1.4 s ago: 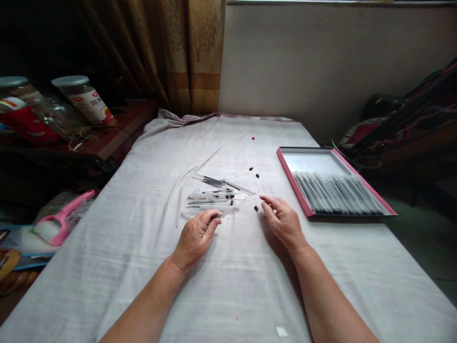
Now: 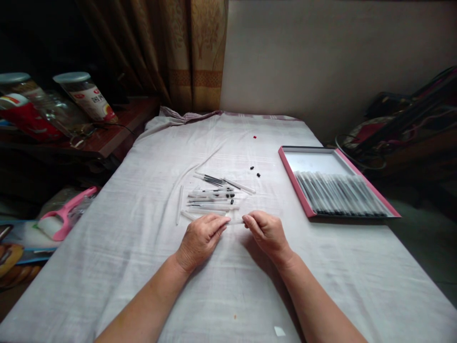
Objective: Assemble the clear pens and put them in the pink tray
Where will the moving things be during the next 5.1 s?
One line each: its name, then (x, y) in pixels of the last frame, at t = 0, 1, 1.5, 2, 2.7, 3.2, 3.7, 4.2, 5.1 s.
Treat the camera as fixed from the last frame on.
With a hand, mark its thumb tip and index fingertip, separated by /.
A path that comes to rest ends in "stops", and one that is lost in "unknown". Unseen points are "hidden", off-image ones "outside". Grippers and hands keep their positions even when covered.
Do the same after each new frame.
clear pen barrel: (224, 224) (224, 221) (224, 222) (224, 223) (228, 218) (231, 213) (253, 210) (275, 188) (249, 213)
small black pen plug: (243, 220) (244, 219) (243, 219) (244, 220) (251, 214) (254, 211) hidden hidden hidden
small black pen plug: (252, 168) (252, 168) (252, 168) (252, 168) (252, 168) (252, 168) (252, 168) (254, 165) (221, 202)
left hand: (224, 227)/(232, 219) (224, 226)/(231, 219) (224, 226)/(231, 219) (224, 227)/(231, 220) (220, 221)/(218, 222) (217, 218)/(215, 219) (243, 210)/(242, 204) (255, 169)/(254, 168) (224, 201)/(221, 198)
right hand: (245, 216)/(244, 227) (246, 218)/(244, 223) (246, 221)/(241, 218) (246, 222)/(243, 222) (252, 216)/(249, 213) (255, 212)/(252, 210) (257, 214)/(253, 211) (280, 195)/(274, 197) (255, 219)/(247, 215)

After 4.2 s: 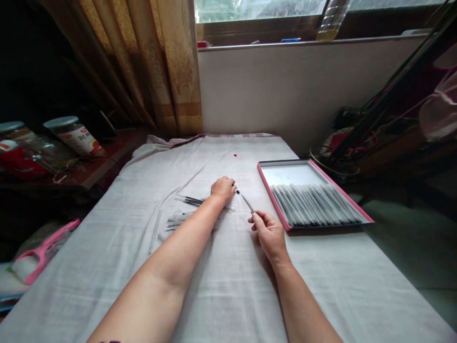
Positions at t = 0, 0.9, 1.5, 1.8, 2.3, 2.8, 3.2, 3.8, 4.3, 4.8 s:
clear pen barrel: (248, 206) (222, 235) (215, 239) (215, 240) (216, 240) (222, 235) (228, 228) (226, 230) (220, 239) (219, 248)
small black pen plug: (233, 183) (193, 226) (192, 232) hidden hidden hidden hidden hidden hidden hidden
clear pen cap: hidden hidden hidden hidden hidden hidden (177, 214) (194, 214) (201, 232) (207, 246)
left hand: (235, 187)/(235, 185) (194, 225)/(196, 221) (197, 230)/(199, 227) (199, 232)/(202, 230) (201, 231)/(203, 230) (169, 218)/(173, 216) (175, 218)/(182, 211) (197, 219)/(200, 215) (205, 234)/(207, 234) (212, 245)/(215, 245)
right hand: (252, 213)/(251, 215) (226, 240)/(220, 236) (222, 244)/(216, 241) (219, 244)/(214, 241) (218, 246)/(212, 243) (224, 238)/(219, 240) (229, 232)/(227, 232) (228, 235)/(224, 236) (224, 243)/(218, 245) (224, 248)/(222, 256)

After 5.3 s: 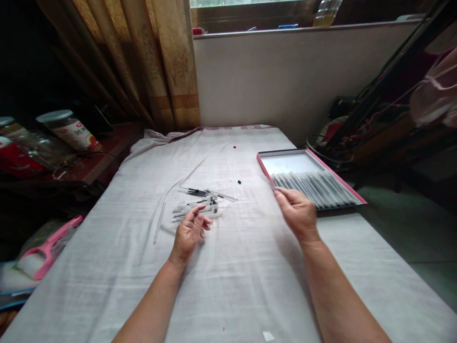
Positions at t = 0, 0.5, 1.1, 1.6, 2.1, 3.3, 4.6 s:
clear pen barrel: (275, 189) (308, 187) hidden hidden hidden hidden hidden
small black pen plug: (239, 181) (239, 181) (239, 181) (239, 181) (239, 181) (239, 181) (226, 208)
clear pen barrel: (223, 195) (223, 195) (222, 196) (213, 196) (178, 213) (197, 217) (199, 219)
black ink refill: (216, 194) (216, 194) (216, 194) (218, 196) (221, 198) (224, 205) hidden
left hand: (204, 214)/(205, 206) (209, 219)/(212, 216) (187, 213)/(195, 213) (192, 212)/(195, 209) (181, 212)/(188, 209) (202, 220)/(206, 211) (206, 223)/(208, 215)
right hand: (277, 193)/(272, 190) (306, 187)/(305, 189) (240, 200)/(237, 195) (230, 204)/(227, 204) (234, 201)/(235, 197) (243, 193)/(244, 194) (226, 209)/(226, 209)

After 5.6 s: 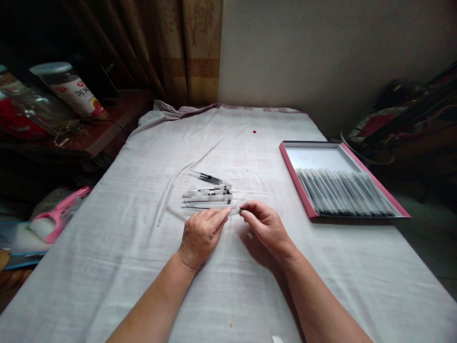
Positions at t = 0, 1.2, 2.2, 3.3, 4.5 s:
small black pen plug: (240, 211) (242, 213) (253, 206) hidden hidden
clear pen barrel: (220, 216) (222, 218) (232, 211) (229, 209) (245, 209)
left hand: (225, 219)/(231, 209) (227, 220)/(232, 211) (223, 216)/(223, 211) (219, 213)/(219, 211) (196, 186)/(198, 178)
right hand: (242, 212)/(239, 211) (242, 211)/(242, 222) (253, 206)/(251, 208) (244, 213)/(243, 198) (244, 212)/(238, 208)

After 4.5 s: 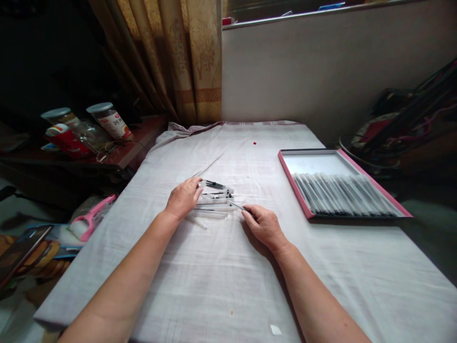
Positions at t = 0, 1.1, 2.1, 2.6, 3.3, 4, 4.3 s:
clear pen barrel: (245, 210) (234, 215) (346, 186) (344, 188) hidden hidden hidden
black ink refill: hidden hidden hidden hidden (225, 189) (235, 193) (235, 194)
clear pen cap: (201, 183) (221, 211) (339, 176) hidden hidden hidden hidden
left hand: (202, 190)/(204, 183) (224, 210)/(223, 207) (209, 203)/(205, 191) (192, 198)/(192, 189) (187, 197)/(186, 188) (181, 206)/(178, 202) (183, 205)/(180, 207)
right hand: (244, 212)/(239, 210) (237, 218)/(230, 218) (345, 188)/(346, 187) (340, 186)/(339, 185) (232, 191)/(233, 189) (253, 199)/(252, 196) (254, 202)/(251, 198)

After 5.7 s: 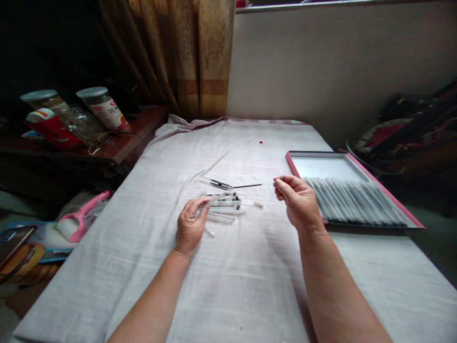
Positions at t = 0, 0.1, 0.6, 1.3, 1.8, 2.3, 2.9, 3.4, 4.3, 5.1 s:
clear pen barrel: (201, 209) (202, 208) (213, 207) (222, 205) (222, 207) (219, 204) stops
black ink refill: (253, 185) (253, 187) (241, 197) hidden hidden hidden hidden hidden hidden hidden
left hand: (208, 206)/(210, 200) (208, 206)/(210, 200) (213, 210)/(216, 204) (216, 211)/(219, 206) (217, 212)/(220, 207) (215, 211)/(218, 206) (213, 210)/(216, 205) (216, 212)/(219, 207) stops
right hand: (276, 180)/(275, 181) (276, 181)/(275, 182) (257, 191)/(256, 189) (258, 203)/(257, 203) (245, 204)/(241, 201) (251, 204)/(245, 202) (241, 207)/(235, 205) (240, 205)/(237, 205) (234, 202)/(237, 211) (236, 206)/(234, 204)

